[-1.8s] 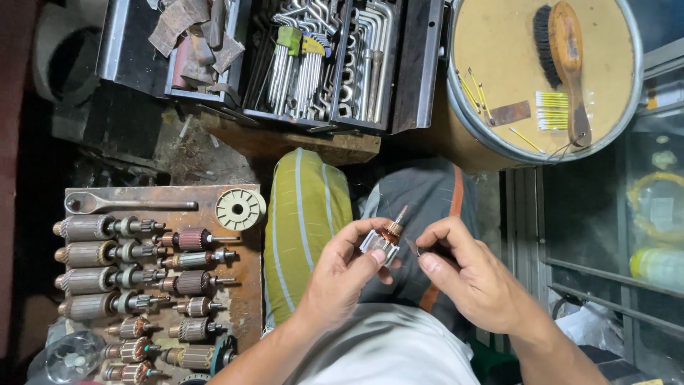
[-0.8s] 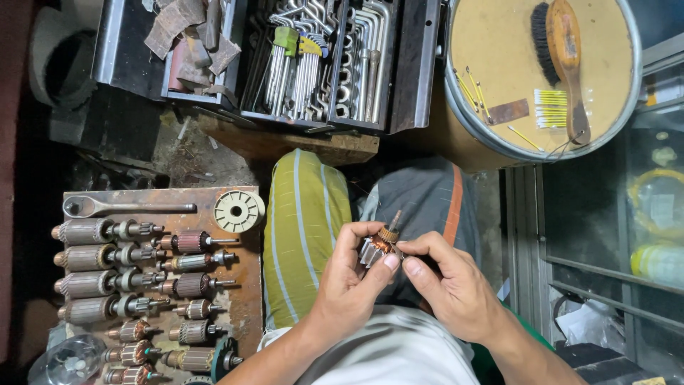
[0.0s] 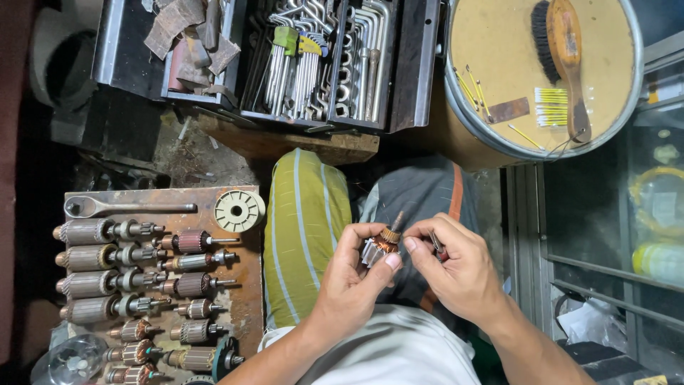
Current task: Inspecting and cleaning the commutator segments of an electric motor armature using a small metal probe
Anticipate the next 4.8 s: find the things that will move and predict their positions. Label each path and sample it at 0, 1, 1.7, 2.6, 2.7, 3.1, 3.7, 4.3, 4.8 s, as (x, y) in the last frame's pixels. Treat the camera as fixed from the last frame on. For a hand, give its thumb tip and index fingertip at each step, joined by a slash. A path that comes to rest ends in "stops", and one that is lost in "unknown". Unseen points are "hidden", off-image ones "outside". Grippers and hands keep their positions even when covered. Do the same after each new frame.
red utility knife: (436, 244) hidden hidden hidden hidden (441, 248) (441, 246) (455, 227) (468, 209)
left hand: (393, 263)/(387, 231) (391, 261)/(384, 230) (391, 262)/(384, 231) (395, 260)/(388, 230) (395, 261)/(388, 231) (395, 262)/(388, 234) (396, 265)/(392, 236) (387, 274)/(380, 237) (388, 275)/(381, 245)
right hand: (413, 246)/(410, 245) (417, 262)/(407, 248) (410, 261)/(403, 250) (412, 260)/(405, 250) (419, 261)/(409, 251) (413, 253)/(404, 235) (415, 248)/(411, 244) (449, 250)/(419, 233) (430, 246)/(408, 233)

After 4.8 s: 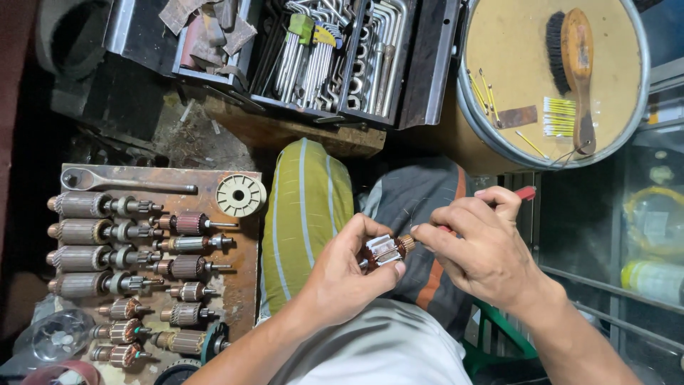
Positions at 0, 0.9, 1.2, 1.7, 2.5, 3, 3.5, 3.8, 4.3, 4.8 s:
small copper-wound motor armature: (384, 250) (385, 251) (386, 251) (386, 249) (383, 246) (380, 247) (380, 239) (381, 235) (401, 230) (423, 209)
red utility knife: (481, 211) (486, 213) (487, 213) (492, 213) (495, 216) (490, 214) (498, 215) (502, 215) (513, 185) (522, 161)
left hand: (395, 271)/(390, 241) (397, 271)/(391, 242) (398, 271)/(391, 242) (400, 267)/(391, 241) (396, 263)/(388, 241) (393, 263)/(386, 240) (394, 260)/(387, 228) (394, 259)/(388, 222) (415, 259)/(401, 212) (416, 208)/(436, 197)
right hand: (439, 245)/(419, 231) (439, 245)/(419, 232) (442, 243)/(418, 233) (431, 240)/(418, 230) (423, 241)/(411, 229) (418, 240)/(408, 229) (439, 235)/(434, 217) (501, 217)/(493, 196) (501, 151)/(503, 142) (458, 149)/(458, 142)

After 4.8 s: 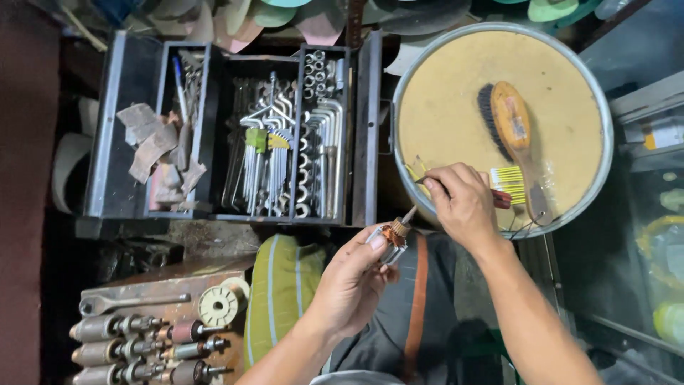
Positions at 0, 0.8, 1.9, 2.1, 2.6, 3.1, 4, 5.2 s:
small copper-wound motor armature: (388, 242) (376, 242) (357, 232) (356, 233) (361, 232) (361, 231) (364, 232) (368, 241)
red utility knife: (483, 192) (460, 175) (491, 140) stops
left hand: (380, 241)/(400, 230) (350, 229)/(387, 225) (336, 225)/(365, 216) (334, 224)/(365, 213) (338, 220)/(374, 222) (340, 225)/(364, 212) (344, 228)/(365, 213) (348, 234)/(374, 220)
right hand: (429, 183)/(428, 177) (434, 202)/(425, 181) (432, 229)/(427, 215) (423, 245)/(411, 218) (414, 238)/(408, 231) (430, 232)/(421, 213) (429, 240)/(424, 231) (420, 246)/(412, 199)

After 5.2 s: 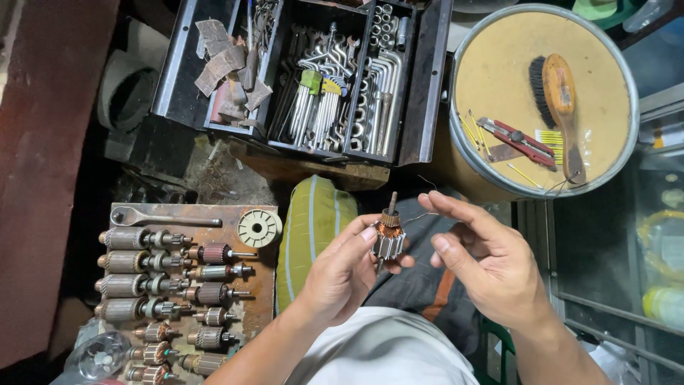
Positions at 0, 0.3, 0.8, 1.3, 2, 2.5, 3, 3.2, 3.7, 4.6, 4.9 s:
left hand: (368, 233)/(393, 221) (364, 231)/(388, 218) (371, 237)/(395, 220) (380, 248)/(386, 222) (358, 230)/(380, 216) (360, 222)/(391, 227) (362, 222)/(398, 228) (364, 222)/(400, 228) (358, 218)/(395, 227) (359, 217)/(400, 223) (361, 218)/(402, 224)
right hand: (442, 247)/(434, 200) (434, 250)/(427, 240) (415, 249)/(412, 238) (423, 243)/(426, 248) (432, 245)/(422, 230) (436, 235)/(425, 217) (429, 238)/(417, 220) (420, 235)/(409, 225) (426, 237)/(416, 230) (429, 242)/(418, 236) (430, 241)/(420, 234)

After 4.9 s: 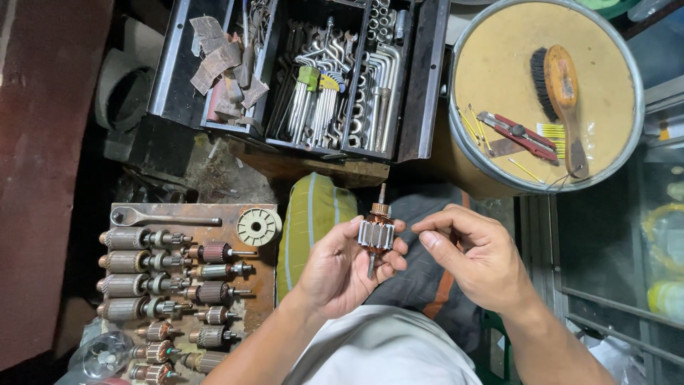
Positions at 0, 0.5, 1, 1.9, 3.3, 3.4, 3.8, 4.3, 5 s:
small copper-wound motor armature: (376, 233) (378, 233) (391, 236) (391, 238) (390, 238) (390, 238) (393, 240) (389, 240) (385, 231)
left hand: (359, 218)/(400, 223) (358, 217)/(396, 223) (369, 223)/(404, 226) (374, 232)/(397, 219) (366, 222)/(406, 229) (366, 222)/(407, 232) (370, 228)/(404, 229) (372, 233)/(399, 216) (362, 218)/(397, 211)
right hand: (428, 241)/(418, 234) (431, 237)/(422, 233) (419, 237)/(408, 224) (422, 235)/(413, 230) (420, 234)/(409, 222) (419, 234)/(410, 223) (417, 237)/(412, 221) (414, 244)/(411, 232) (414, 230)/(407, 221)

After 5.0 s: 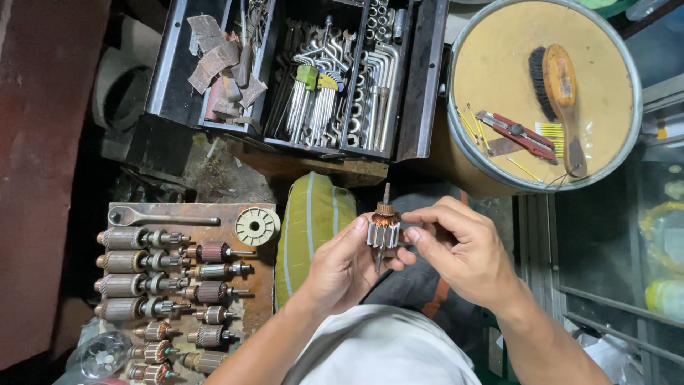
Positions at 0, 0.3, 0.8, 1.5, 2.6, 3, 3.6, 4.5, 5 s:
small copper-wound motor armature: (384, 231) (387, 231) (389, 232) (388, 233) (394, 240) (392, 238) (391, 242) (394, 241) (397, 241)
left hand: (361, 218)/(396, 210) (365, 220)/(395, 214) (374, 225)/(387, 220) (368, 222)/(397, 222) (372, 227)/(406, 225) (371, 226)/(404, 226) (368, 227)/(410, 233) (378, 237)/(407, 226) (377, 234)/(407, 229)
right hand: (414, 230)/(407, 221) (412, 229)/(402, 226) (414, 226)/(403, 223) (422, 220)/(414, 212) (419, 208)/(413, 204) (423, 222)/(415, 217) (422, 228)/(410, 220) (420, 226)/(409, 219) (423, 220)/(410, 212)

